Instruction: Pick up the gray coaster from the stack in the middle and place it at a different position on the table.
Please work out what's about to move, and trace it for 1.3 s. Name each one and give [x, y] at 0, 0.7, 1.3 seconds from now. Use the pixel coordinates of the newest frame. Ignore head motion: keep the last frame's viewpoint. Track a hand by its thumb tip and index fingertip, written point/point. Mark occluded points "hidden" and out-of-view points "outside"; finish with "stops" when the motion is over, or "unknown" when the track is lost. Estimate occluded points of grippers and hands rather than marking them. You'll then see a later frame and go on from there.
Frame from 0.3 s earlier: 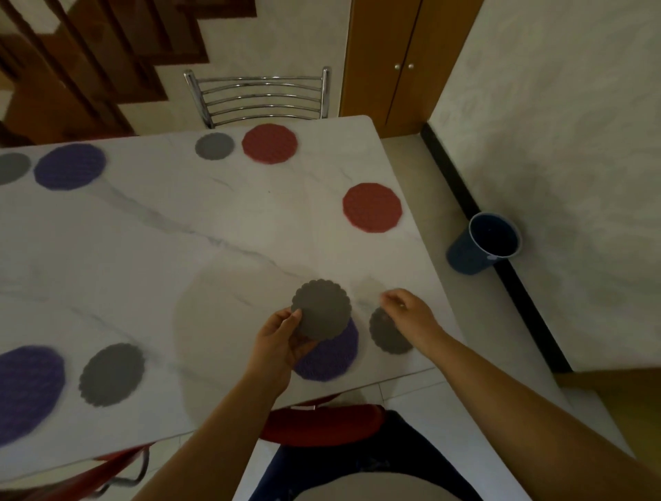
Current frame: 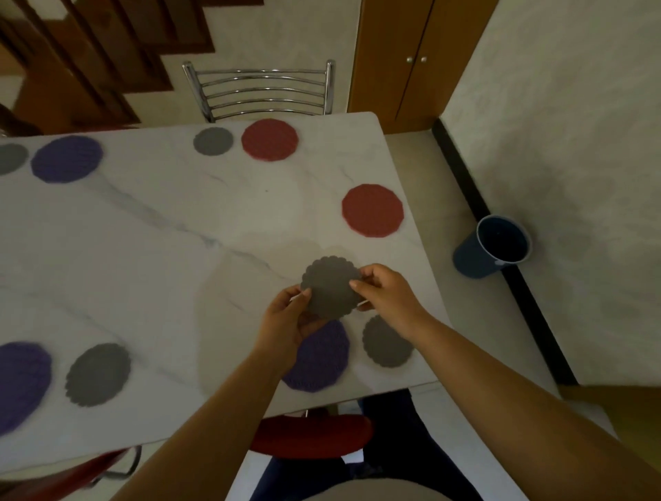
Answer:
gray scalloped coaster: [332, 287] [372, 161] [365, 164]
left hand: [308, 292]/[313, 290] [326, 254]/[329, 243] [318, 268]/[325, 259]
right hand: [353, 280]/[353, 276] [381, 157]/[382, 156] [379, 161]/[381, 159]

